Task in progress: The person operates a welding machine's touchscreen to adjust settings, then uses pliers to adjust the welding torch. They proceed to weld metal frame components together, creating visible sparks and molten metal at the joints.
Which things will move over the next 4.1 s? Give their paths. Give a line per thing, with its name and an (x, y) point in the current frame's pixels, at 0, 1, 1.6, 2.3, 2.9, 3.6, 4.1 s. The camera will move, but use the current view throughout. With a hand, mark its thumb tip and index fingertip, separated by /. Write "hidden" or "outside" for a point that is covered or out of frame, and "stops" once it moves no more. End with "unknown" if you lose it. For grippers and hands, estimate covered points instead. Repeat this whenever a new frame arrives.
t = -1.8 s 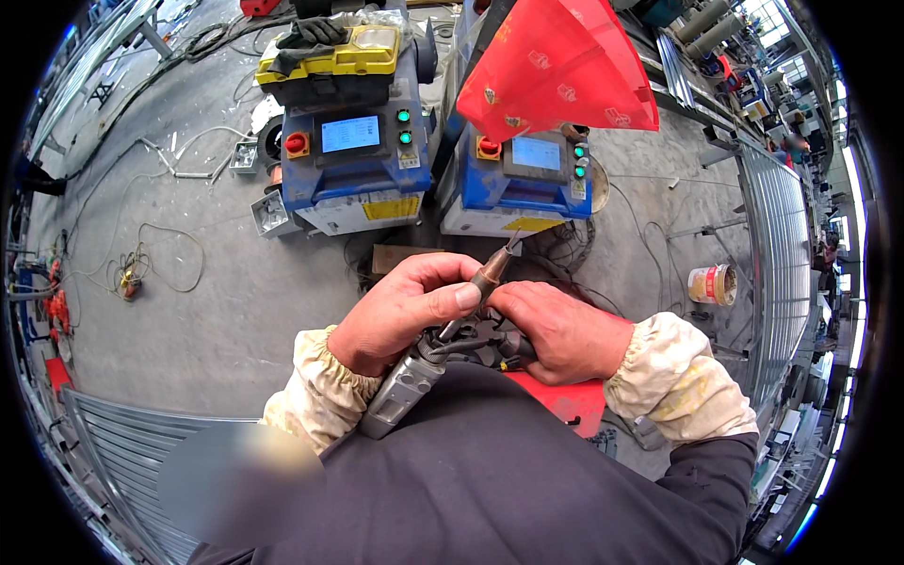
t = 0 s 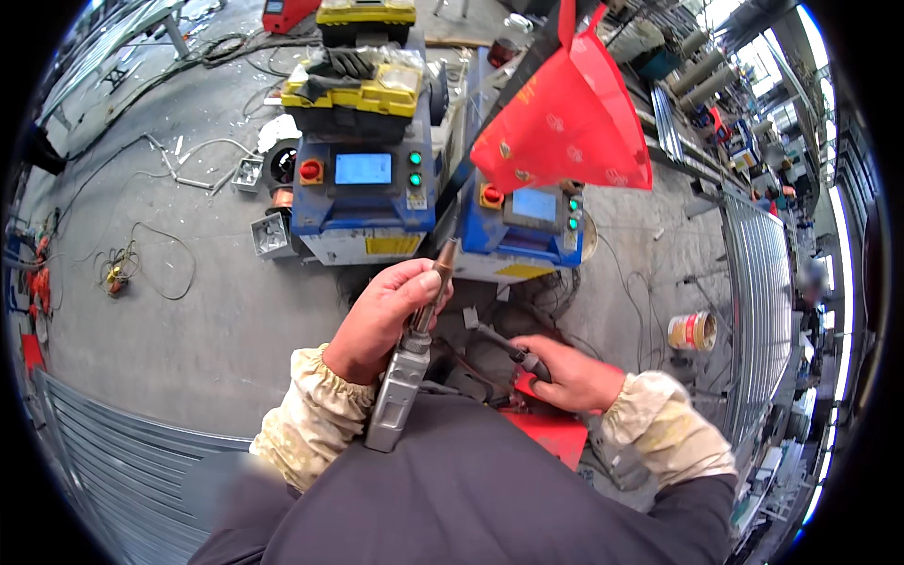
silver laser welding torch with cable: (407, 364) (536, 272) (522, 273) (513, 284) (509, 286) stops
black-handled needle-nose pliers: (511, 350) (549, 315) (533, 321) (525, 329) stops
left hand: (438, 273)/(449, 285) (497, 279)/(510, 239) (487, 267)/(494, 247) (470, 270)/(470, 266) (457, 257)/(462, 261) (461, 274)/(467, 255) (465, 278)/(470, 278)
right hand: (526, 383)/(505, 346) (544, 276)/(521, 266) (530, 278)/(507, 290) (521, 292)/(493, 299) (519, 303)/(503, 304) (516, 296)/(494, 295) (521, 295)/(492, 299)

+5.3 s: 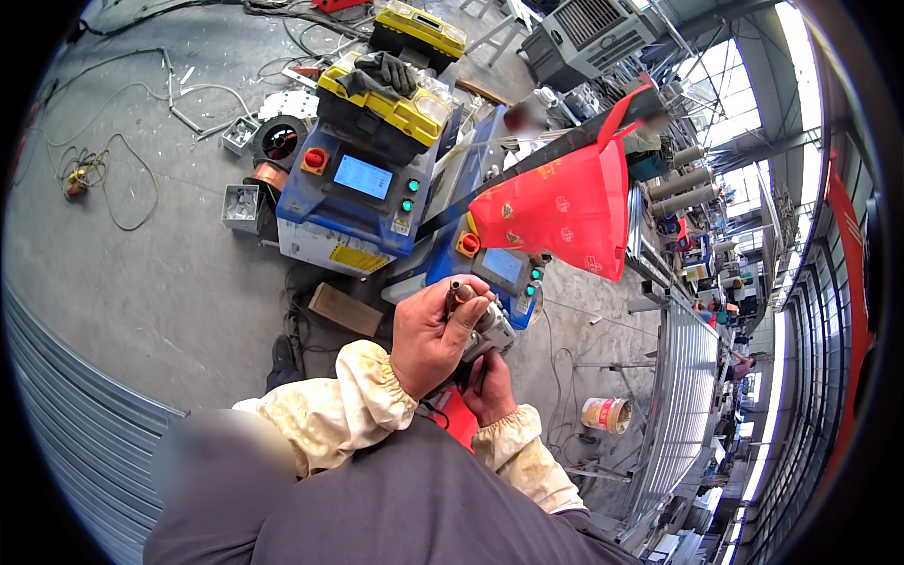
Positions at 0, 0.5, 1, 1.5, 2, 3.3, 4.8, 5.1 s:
silver laser welding torch with cable: (489, 328) (479, 331) (464, 330) (424, 329) (400, 305) (360, 295) (570, 398) (583, 389)
black-handled needle-nose pliers: (480, 374) (468, 380) (499, 327) (453, 333) (420, 314) (376, 299) (586, 448) (602, 443)
left hand: (482, 298)/(481, 295) (460, 288)/(459, 297) (436, 264)/(442, 285) (410, 262)/(411, 245) (385, 366)/(381, 340) (344, 345)/(345, 329) (525, 450)/(529, 444) (531, 444)/(536, 440)
right hand: (489, 339)/(466, 339) (480, 347)/(458, 350) (466, 371)/(444, 354) (406, 373)/(433, 349) (380, 332)/(395, 330) (340, 308)/(362, 307) (573, 456)/(586, 441) (589, 450)/(600, 437)

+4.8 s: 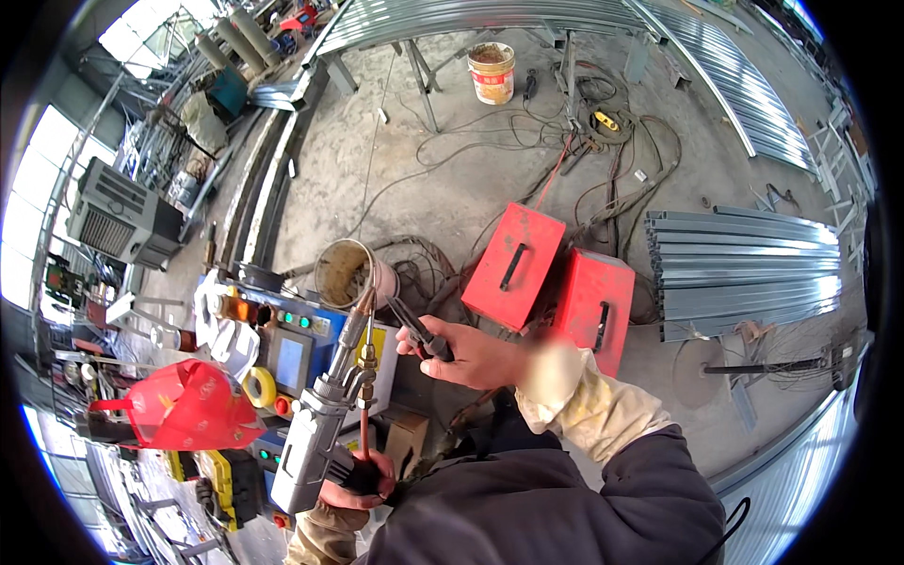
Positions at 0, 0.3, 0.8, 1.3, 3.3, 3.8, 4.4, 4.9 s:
silver laser welding torch with cable: (318, 431) (296, 430) (293, 437) (289, 423) hidden hidden outside outside
black-handled needle-nose pliers: (418, 331) (397, 316) (391, 326) (382, 314) (358, 227) (341, 142) (433, 15) hidden
left hand: (378, 504)/(383, 477) (361, 511)/(369, 484) (355, 515)/(363, 489) (349, 504)/(356, 479) (367, 214)/(371, 214) (349, 131)/(352, 130) (446, 12)/(451, 16) outside
right hand: (426, 369)/(402, 338) (404, 356)/(384, 328) (398, 355)/(389, 336) (384, 340)/(379, 321) unknown

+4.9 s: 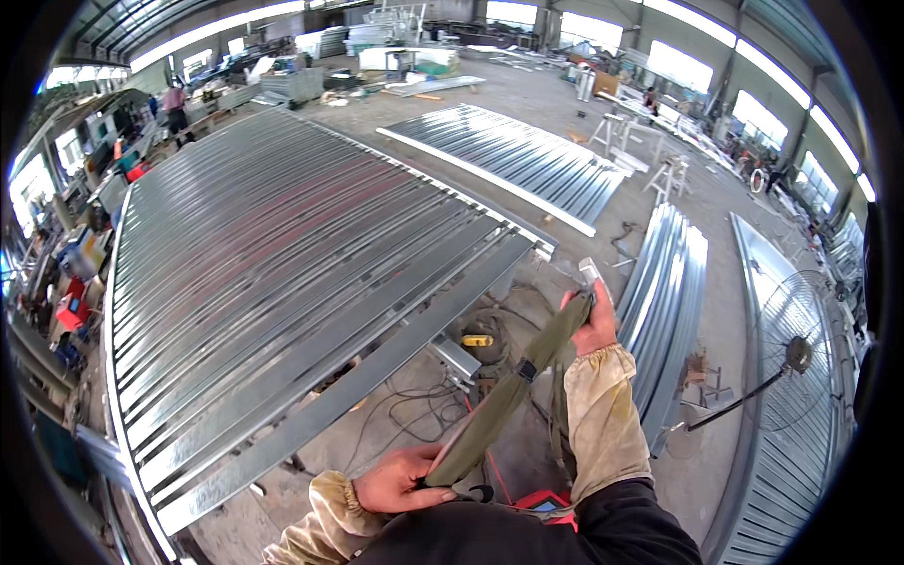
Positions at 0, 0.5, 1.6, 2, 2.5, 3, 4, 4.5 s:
silver laser welding torch with cable: (589, 274) (710, 243) (602, 314) (585, 305) (581, 299) stops
left hand: (448, 502)/(449, 485) (468, 434)/(464, 419) (460, 410)/(454, 411) stops
right hand: (602, 278)/(582, 286) (685, 271)/(680, 271) (583, 316)/(594, 314) (571, 306)/(587, 304) (568, 303)/(588, 296) (569, 301)/(589, 294) (567, 304)/(585, 300) (570, 301)/(589, 294)

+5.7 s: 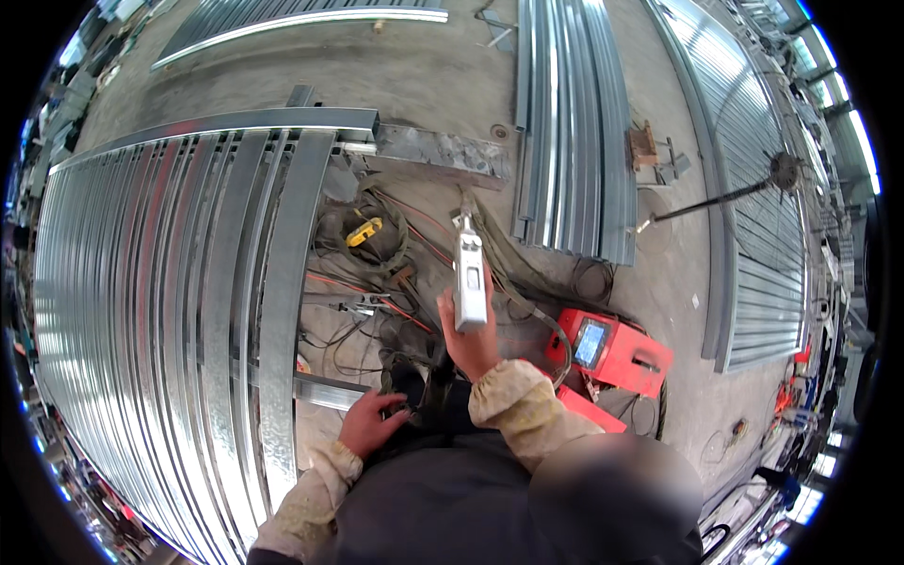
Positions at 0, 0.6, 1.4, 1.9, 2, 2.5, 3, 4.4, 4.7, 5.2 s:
silver laser welding torch with cable: (469, 273) (453, 252) (441, 262) (444, 262) (440, 256) (417, 228) (430, 222) (459, 243) stops
left hand: (409, 415)/(403, 399) (454, 361)/(442, 334) (451, 354)/(437, 317) (450, 356)/(440, 317) (450, 354)/(441, 318) (453, 344)/(451, 315) (468, 339)/(462, 316) (468, 354)/(461, 328) stops
right hand: (442, 302)/(474, 263) (433, 276)/(475, 229) (420, 278)/(468, 222) (422, 279)/(473, 222) (420, 278)/(471, 219) (415, 263)/(452, 195) (425, 260)/(463, 193) (442, 267)/(478, 208) (442, 273)/(477, 214) (442, 275)/(477, 218)

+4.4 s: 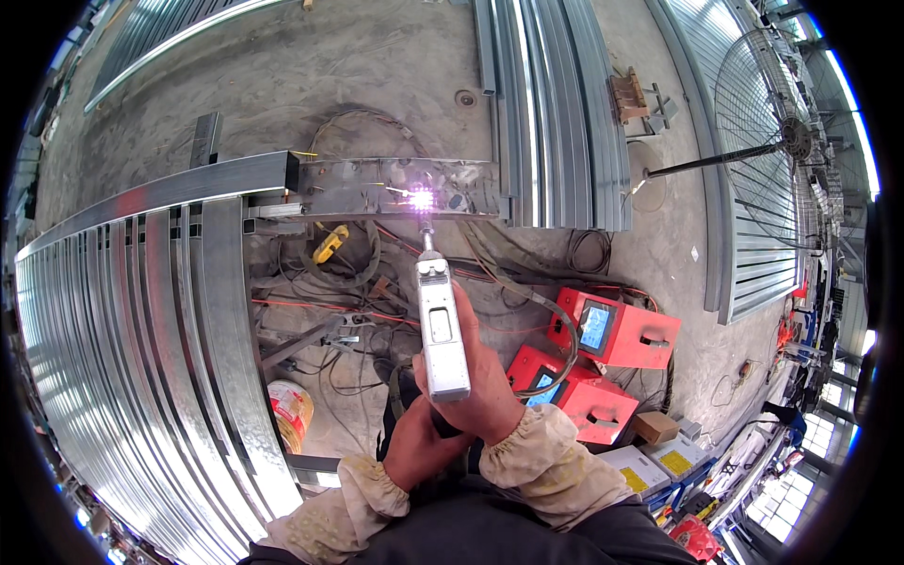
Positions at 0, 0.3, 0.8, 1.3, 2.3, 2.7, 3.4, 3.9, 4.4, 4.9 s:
silver laser welding torch with cable: (439, 314) (439, 317) (438, 322) (436, 322) (416, 323) (414, 323) (447, 319) (449, 324) (453, 327) (459, 327)
right hand: (423, 365)/(459, 283) (425, 371)/(459, 287) (425, 372)/(459, 293) (425, 375)/(464, 294) (413, 387)/(450, 294) (412, 385)/(448, 293) (429, 369)/(467, 292) (434, 372)/(466, 297) (435, 374)/(471, 299) (438, 372)/(476, 299)

